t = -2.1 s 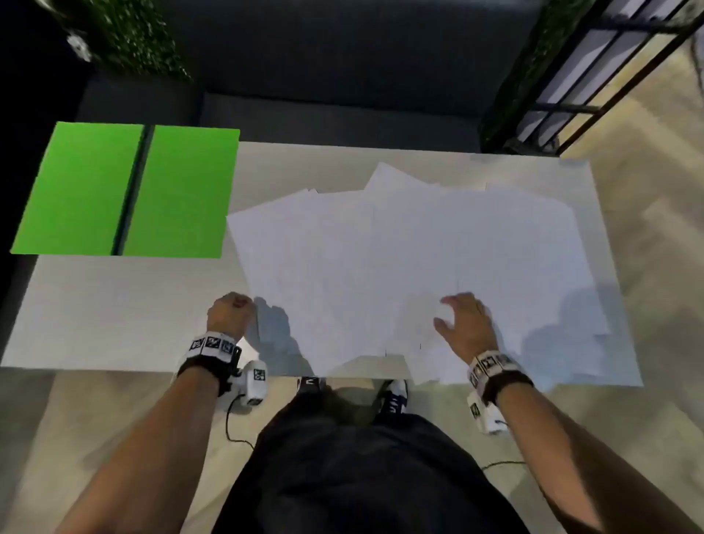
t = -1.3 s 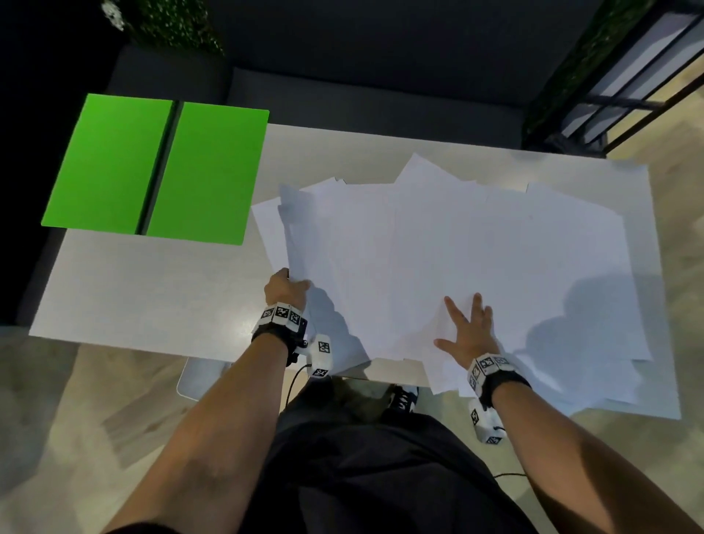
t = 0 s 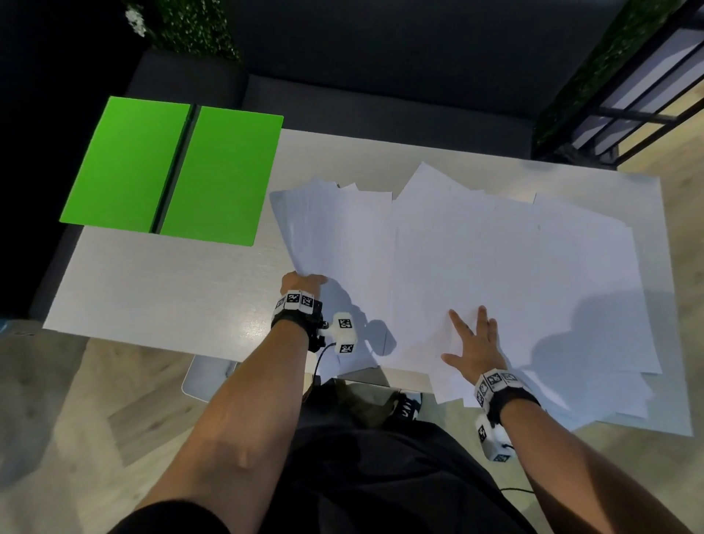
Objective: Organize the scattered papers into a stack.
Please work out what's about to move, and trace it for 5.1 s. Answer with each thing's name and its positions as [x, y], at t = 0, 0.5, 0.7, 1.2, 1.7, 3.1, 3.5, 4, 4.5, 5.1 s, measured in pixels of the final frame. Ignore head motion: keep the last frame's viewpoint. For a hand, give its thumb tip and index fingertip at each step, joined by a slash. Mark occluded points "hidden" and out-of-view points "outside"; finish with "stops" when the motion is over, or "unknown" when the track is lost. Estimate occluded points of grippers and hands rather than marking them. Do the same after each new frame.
white paper sheets: [456, 286] [466, 290] [453, 288] [441, 289] [427, 289] [403, 290] [391, 287] [410, 286] [369, 283] [401, 290]
left hand: [327, 279]/[312, 281] [330, 280]/[306, 258] [325, 280]/[307, 279] [320, 295]/[300, 291] [318, 302]/[297, 300] [315, 307]/[298, 304] [317, 302]/[299, 301] [310, 303]/[296, 297] [267, 269]/[274, 286] [319, 306]/[296, 301]
right hand: [448, 354]/[455, 309] [447, 353]/[454, 309] [448, 352]/[452, 313] [484, 339]/[514, 316] [494, 324]/[564, 330] [431, 309]/[459, 301] [434, 295]/[456, 290] [513, 279]/[521, 254] [411, 285]/[421, 268] [478, 294]/[519, 301]

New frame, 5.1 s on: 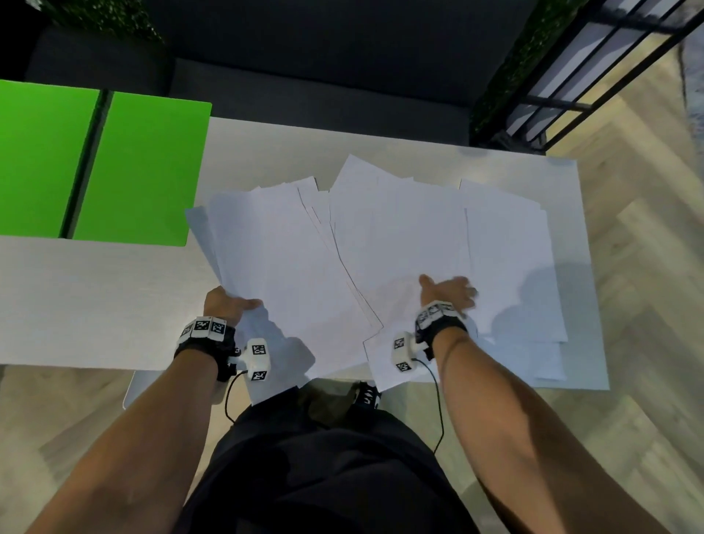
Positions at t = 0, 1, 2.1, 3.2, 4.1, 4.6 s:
white paper sheets: [347, 281] [345, 282] [333, 282] [327, 280] [304, 282] [348, 284]
left hand: [262, 304]/[237, 301] [261, 306]/[239, 302] [262, 308]/[241, 304] [262, 308]/[242, 302] [215, 263]/[251, 283] [261, 303]/[245, 301]
right hand: [422, 279]/[459, 282] [431, 295]/[444, 283] [405, 265]/[419, 246] [410, 245]/[417, 237] [344, 278]/[343, 259] [474, 274]/[471, 267]

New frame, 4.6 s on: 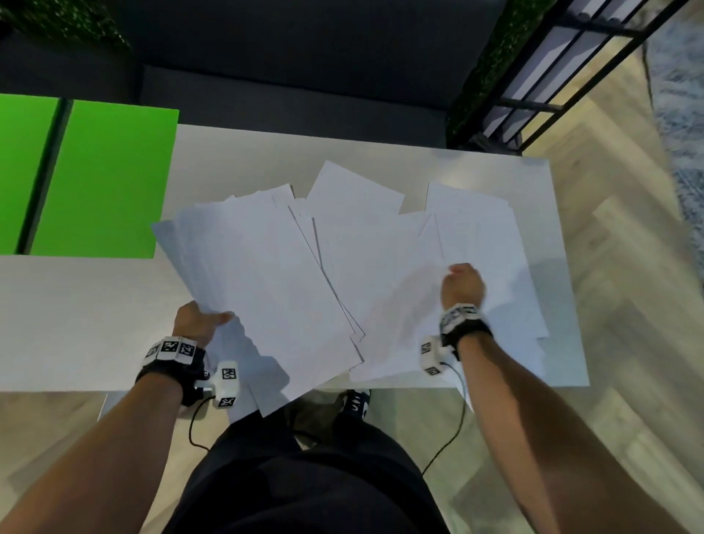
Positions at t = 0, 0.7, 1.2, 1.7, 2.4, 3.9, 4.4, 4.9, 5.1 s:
white paper sheets: [324, 291] [335, 290] [330, 290] [330, 292] [328, 291] [303, 292] stops
left hand: [234, 315]/[218, 313] [231, 318]/[209, 315] [231, 317]/[209, 314] [231, 317]/[207, 314] [230, 317]/[213, 315] [216, 283]/[213, 302] [238, 314]/[217, 314] stops
right hand: [451, 276]/[448, 269] [501, 306]/[524, 306] [495, 324]/[504, 316] [452, 324]/[493, 314] [458, 305]/[488, 312] [359, 284]/[359, 257] [390, 285]/[434, 286] [376, 290]/[412, 277] [378, 287]/[418, 276]

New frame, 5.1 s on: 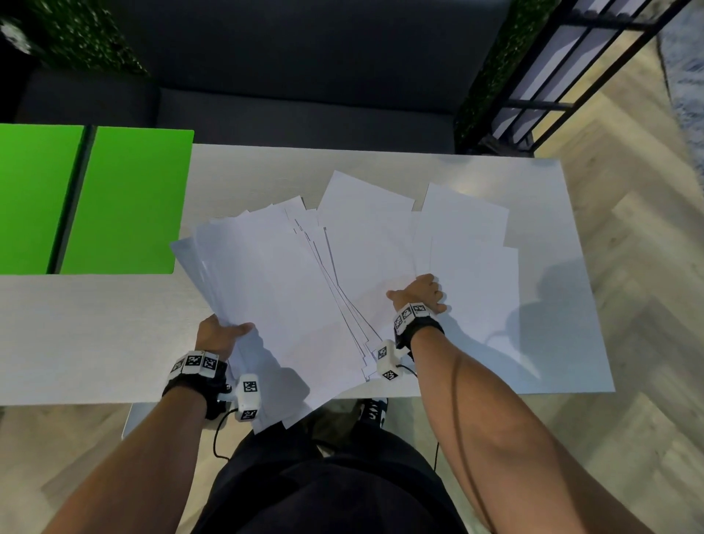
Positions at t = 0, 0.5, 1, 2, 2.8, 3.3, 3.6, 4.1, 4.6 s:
white paper sheets: [319, 303] [318, 301] [321, 303] [326, 296] [347, 278] [321, 288] [335, 268] [287, 303] [288, 305]
left hand: [252, 328]/[238, 329] [251, 328]/[236, 327] [251, 327]/[235, 324] [251, 328]/[232, 327] [247, 332]/[235, 330] [246, 332]/[234, 328] [247, 333]/[233, 330] [236, 330]/[234, 333] [253, 334]/[236, 328]
right hand: [391, 294]/[430, 282] [402, 267]/[425, 266] [491, 314]/[536, 317] [478, 285]/[486, 277] [461, 263]/[469, 240] [444, 247]/[451, 241] [425, 241]/[432, 220] [330, 292]/[348, 294] [373, 272]/[405, 276]

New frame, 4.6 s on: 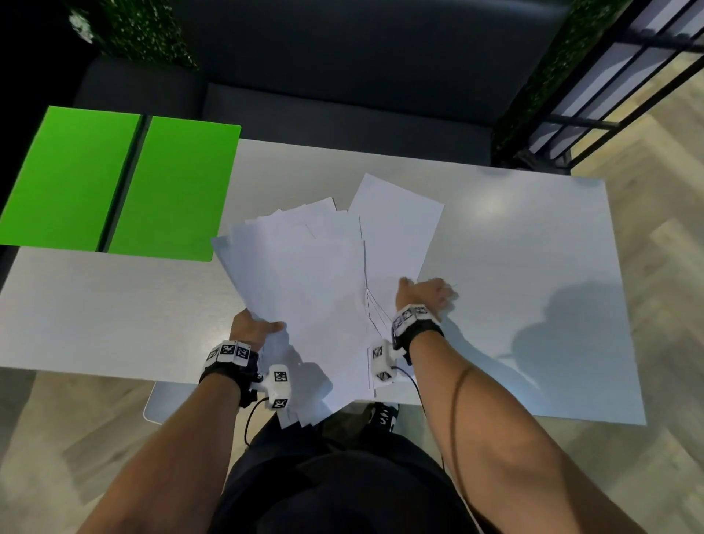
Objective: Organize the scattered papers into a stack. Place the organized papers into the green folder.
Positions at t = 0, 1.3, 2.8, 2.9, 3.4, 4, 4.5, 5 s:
white paper sheets: [319, 303] [320, 303] [380, 202] [383, 213] [387, 234] [400, 221] [393, 268] [398, 222]
left hand: [284, 328]/[267, 320] [284, 288]/[275, 306] [331, 260]/[326, 251] [336, 260]/[330, 246] [344, 259]/[339, 250] [351, 247]/[342, 221] [351, 244]/[339, 224] [360, 249]/[355, 232]
right hand: [405, 278]/[437, 285] [376, 311]/[375, 291] [421, 257]/[427, 255] [420, 260]/[425, 256] [427, 260]/[434, 264] [427, 257]/[431, 247] [432, 256]/[450, 231] [425, 241]/[423, 245]

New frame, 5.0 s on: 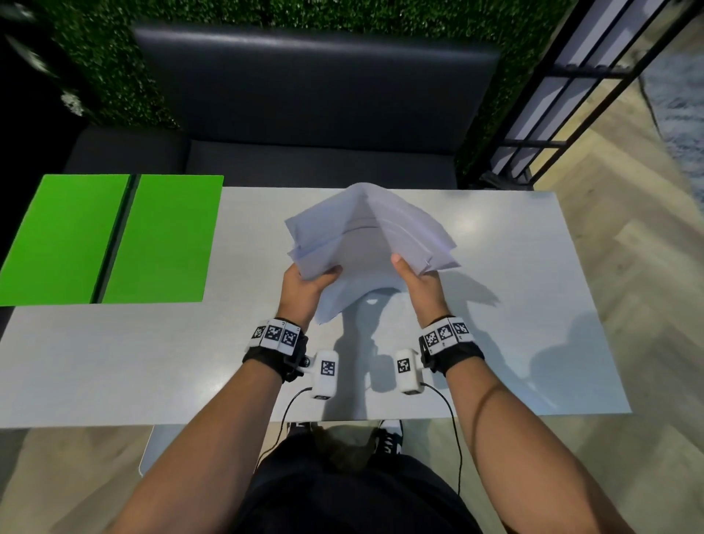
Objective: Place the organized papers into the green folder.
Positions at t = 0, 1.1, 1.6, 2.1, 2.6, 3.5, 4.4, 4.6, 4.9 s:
left hand: [338, 272]/[332, 257] [336, 258]/[319, 239] [322, 198]/[314, 200] [321, 191]/[312, 202] [325, 225]/[317, 222] [338, 265]/[325, 247] [333, 267]/[311, 233] [336, 264]/[315, 233] [337, 267]/[320, 235]
right hand: [394, 259]/[393, 263] [393, 254]/[407, 234] [393, 250]/[405, 230] [396, 251]/[404, 234] [400, 240]/[405, 235] [390, 279]/[408, 252] [392, 270]/[410, 242] [404, 237]/[427, 217] [425, 195]/[435, 195]

